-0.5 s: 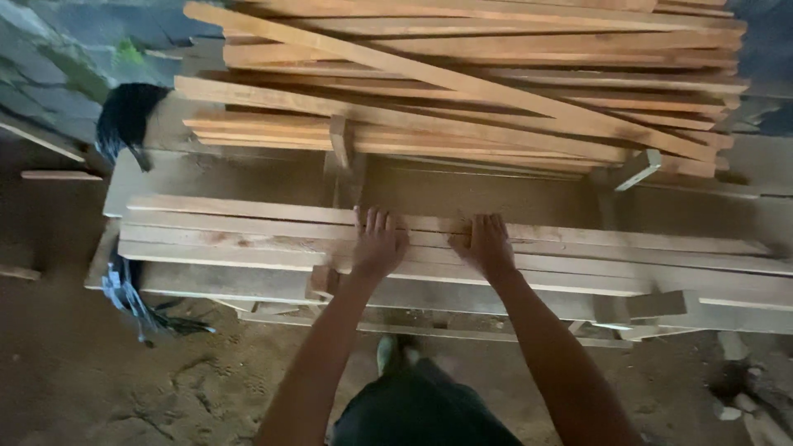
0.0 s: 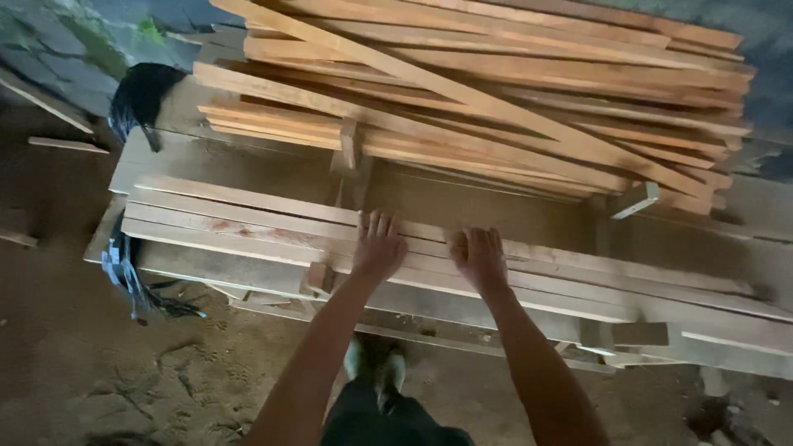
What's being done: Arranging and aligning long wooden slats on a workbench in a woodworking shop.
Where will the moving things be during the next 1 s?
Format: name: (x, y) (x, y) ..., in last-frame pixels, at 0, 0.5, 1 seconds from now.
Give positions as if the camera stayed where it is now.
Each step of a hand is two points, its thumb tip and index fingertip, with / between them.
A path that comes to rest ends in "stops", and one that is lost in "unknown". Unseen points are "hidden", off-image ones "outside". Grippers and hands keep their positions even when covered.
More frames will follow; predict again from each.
left hand: (402, 244)/(395, 222) (410, 244)/(407, 221) (290, 220)/(290, 195)
right hand: (453, 248)/(465, 233) (447, 245)/(464, 237) (362, 225)/(389, 216)

